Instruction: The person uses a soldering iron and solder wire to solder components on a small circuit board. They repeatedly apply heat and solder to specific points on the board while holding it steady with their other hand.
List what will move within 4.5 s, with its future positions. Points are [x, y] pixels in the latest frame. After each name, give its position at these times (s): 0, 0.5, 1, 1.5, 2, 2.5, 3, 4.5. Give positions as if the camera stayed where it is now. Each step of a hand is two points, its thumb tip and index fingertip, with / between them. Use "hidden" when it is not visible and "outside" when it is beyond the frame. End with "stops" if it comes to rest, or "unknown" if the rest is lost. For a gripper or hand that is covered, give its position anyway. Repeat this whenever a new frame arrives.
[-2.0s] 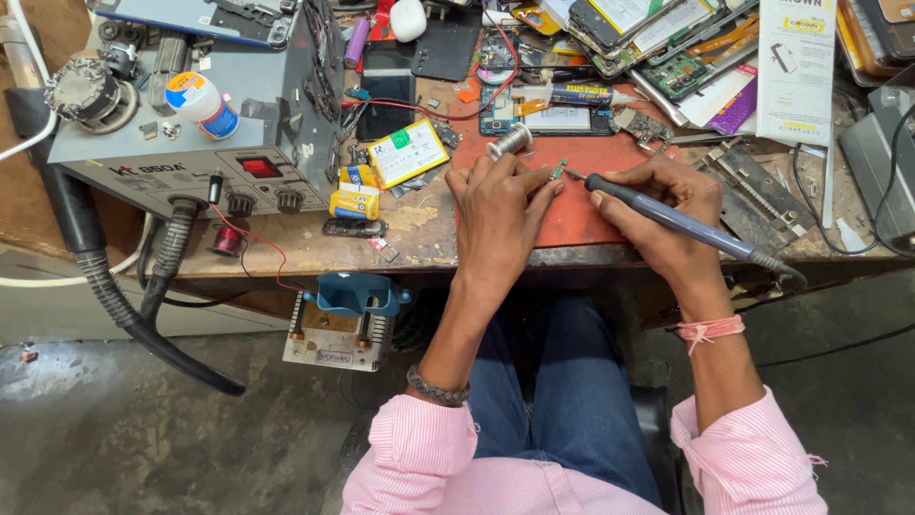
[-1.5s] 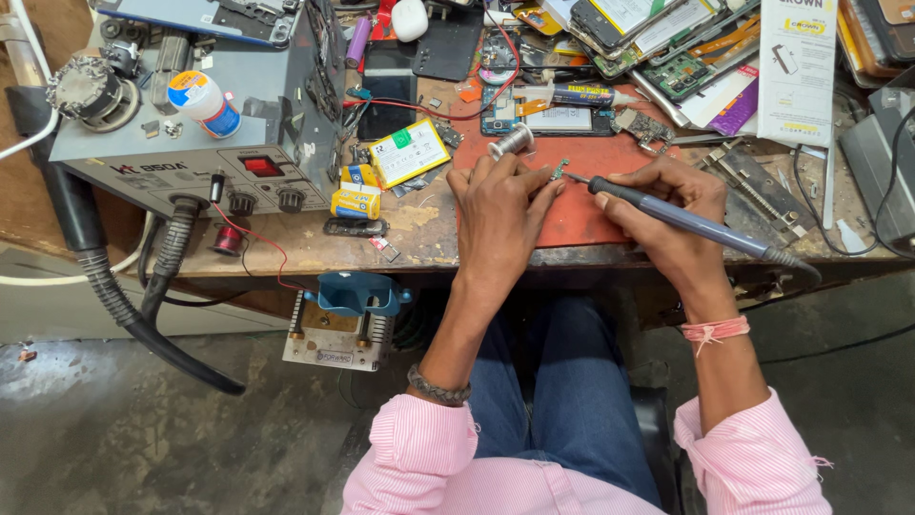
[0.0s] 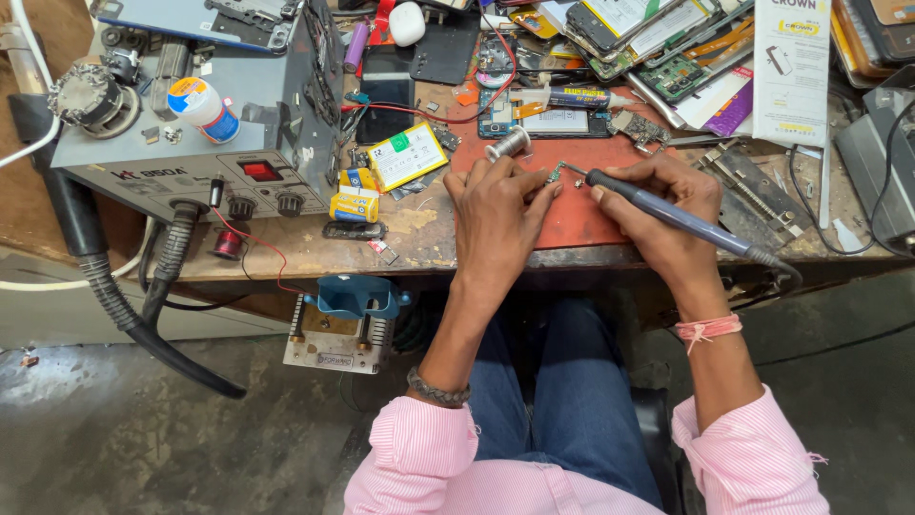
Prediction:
blue-grey soldering iron: [671, 215] [671, 216] [676, 223] [734, 213] [837, 201] outside outside outside
small green circuit board: [555, 173] [555, 173] [554, 173] [551, 172] [550, 168] [553, 167] [556, 165] [588, 150]
right hand: [599, 193]/[607, 177] [601, 192]/[610, 176] [612, 178]/[625, 174] [675, 180]/[674, 201] [886, 246]/[897, 236] outside outside outside

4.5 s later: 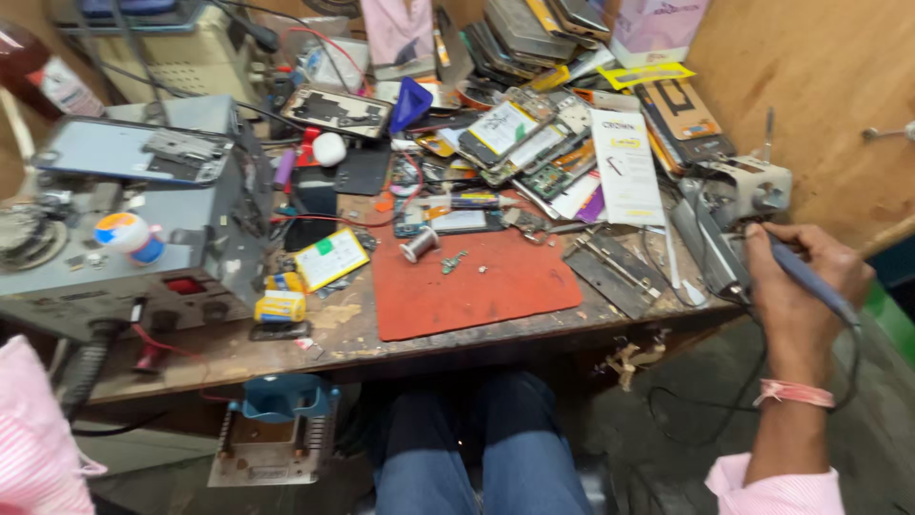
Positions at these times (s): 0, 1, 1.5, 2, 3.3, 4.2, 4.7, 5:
blue-grey soldering iron: [803, 275] [829, 289] [824, 283] [850, 279] [560, 280] [576, 272] [583, 279] [582, 281]
small green circuit board: [452, 262] [452, 262] [452, 262] [452, 262] [459, 261] [468, 269] stops
left hand: [452, 292]/[454, 269] [402, 220]/[399, 194] [373, 273]/[362, 248] [357, 279]/[343, 253] [461, 269]/[454, 256] [475, 275]/[464, 267] [489, 271]/[489, 264] [475, 257]/[471, 254]
right hand: [757, 240]/[772, 235] [779, 230]/[785, 234] [772, 236]/[787, 243] [804, 249]/[802, 257] [509, 260]/[505, 255] [540, 229]/[529, 224] [536, 228]/[518, 227] [523, 233]/[513, 227]

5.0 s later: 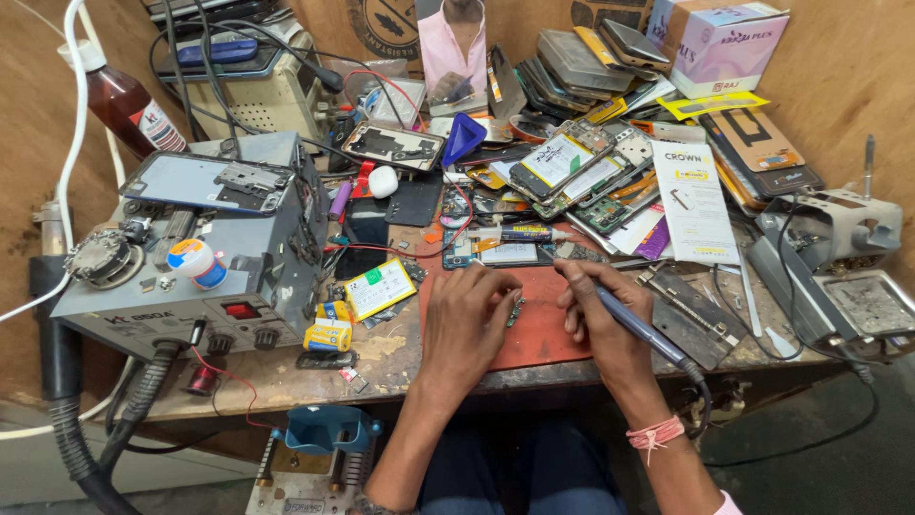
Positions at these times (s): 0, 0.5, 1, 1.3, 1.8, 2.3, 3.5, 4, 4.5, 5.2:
blue-grey soldering iron: [635, 323] [614, 316] [612, 319] [611, 320] [610, 317] [614, 319] [612, 323] [616, 323] [613, 316] [615, 330]
left hand: [516, 295]/[512, 292] [529, 298]/[530, 283] [525, 302]/[526, 293] [528, 306]/[529, 297] [532, 313]/[531, 302] [535, 305]/[529, 291] [533, 313]/[531, 304] [534, 315]/[532, 307] [526, 304]/[528, 299] [530, 304]/[530, 296]
right hand: [567, 271]/[556, 264] [543, 299]/[549, 262] [542, 304]/[544, 268] [540, 307]/[540, 271] [539, 312]/[536, 271] [545, 302]/[549, 262] [541, 305]/[545, 270] [543, 311]/[548, 272] [547, 305]/[549, 262] [544, 305]/[551, 265]

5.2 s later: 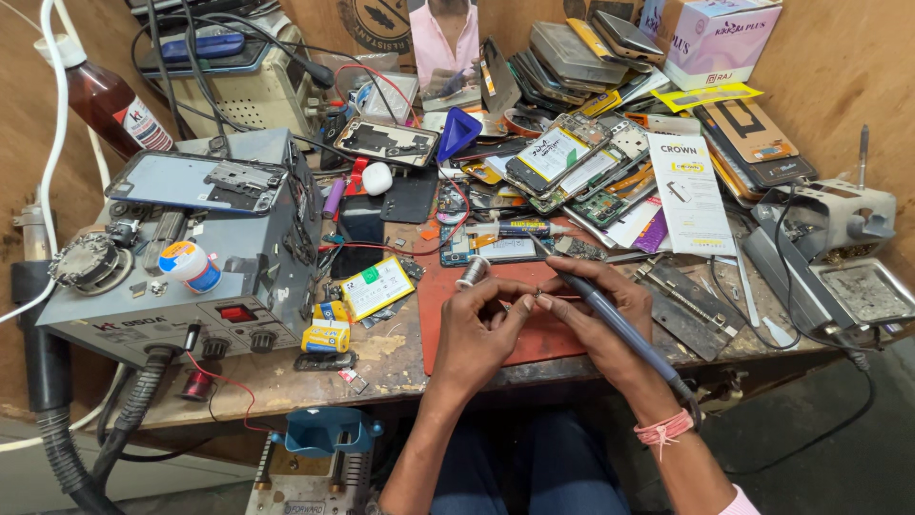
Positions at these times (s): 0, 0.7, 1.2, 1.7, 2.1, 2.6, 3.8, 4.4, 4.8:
blue-grey soldering iron: [618, 325] [617, 323] [611, 313] [618, 312] [618, 313] [606, 317] [579, 321] stops
small green circuit board: hidden hidden [515, 308] [519, 302] [519, 301] [519, 300] [517, 309] [522, 313] [527, 323]
left hand: [531, 300]/[531, 292] [530, 300]/[526, 288] [533, 303]/[535, 286] [515, 303]/[518, 289] [514, 302]/[519, 294] [514, 312]/[513, 295] [519, 318]/[512, 282] [528, 327]/[522, 277] [516, 307]/[513, 268]
right hand: [544, 301]/[551, 260] [546, 298]/[549, 260] [546, 295]/[547, 260] [554, 284]/[550, 258] [555, 283]/[551, 258] [542, 292]/[544, 257] [531, 302]/[524, 264] stops

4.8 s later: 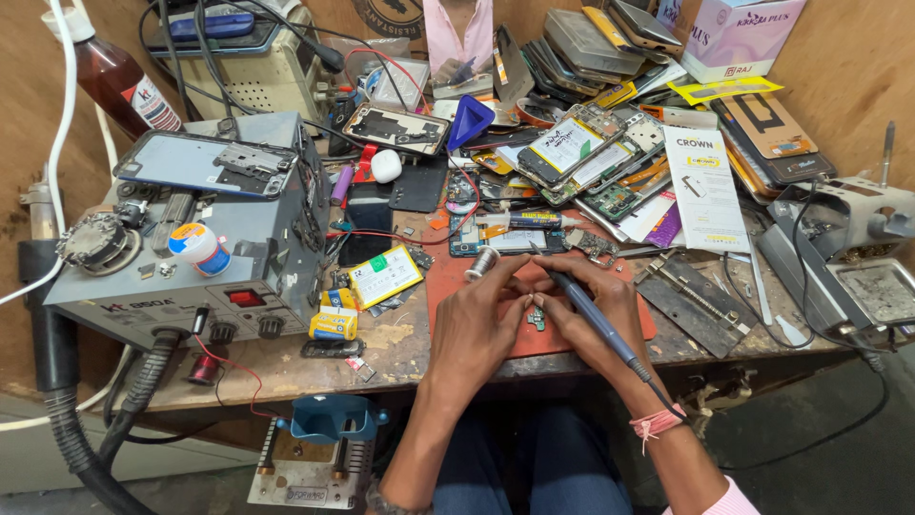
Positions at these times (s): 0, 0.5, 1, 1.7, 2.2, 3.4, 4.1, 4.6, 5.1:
left hand: [525, 299]/[523, 259] [492, 280]/[496, 243] [525, 293]/[519, 287] [523, 294]/[515, 287] [539, 310]/[529, 292] [533, 308]/[531, 297] [532, 309]/[532, 301] [534, 306]/[534, 294] [535, 305]/[532, 292]
right hand: [540, 298]/[535, 255] [544, 292]/[542, 255] [554, 281]/[559, 245] [556, 282]/[559, 244] [554, 285]/[555, 245] [552, 292]/[550, 254] [550, 311]/[541, 263] [542, 321]/[541, 264] [542, 320]/[542, 262]

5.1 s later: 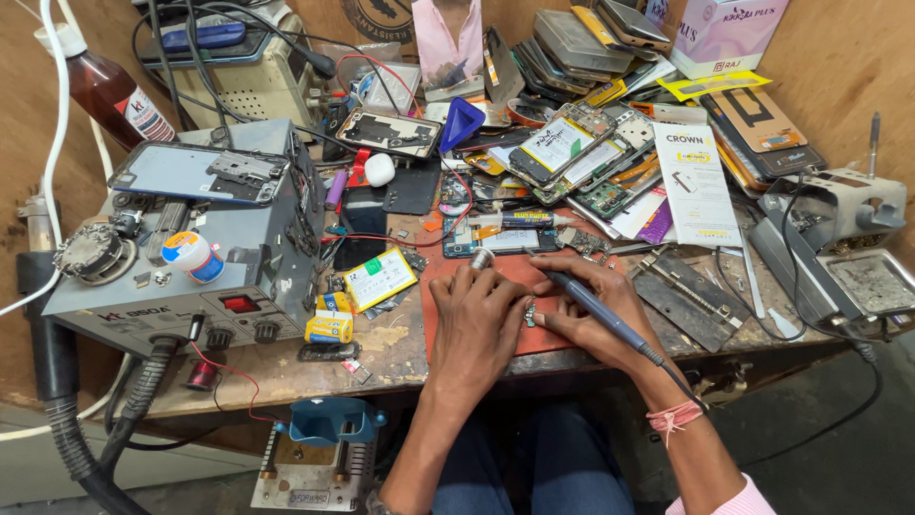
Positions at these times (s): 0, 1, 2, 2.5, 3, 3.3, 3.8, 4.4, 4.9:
right hand: [536, 319]/[535, 261] [536, 318]/[534, 263] [542, 308]/[533, 265] stops

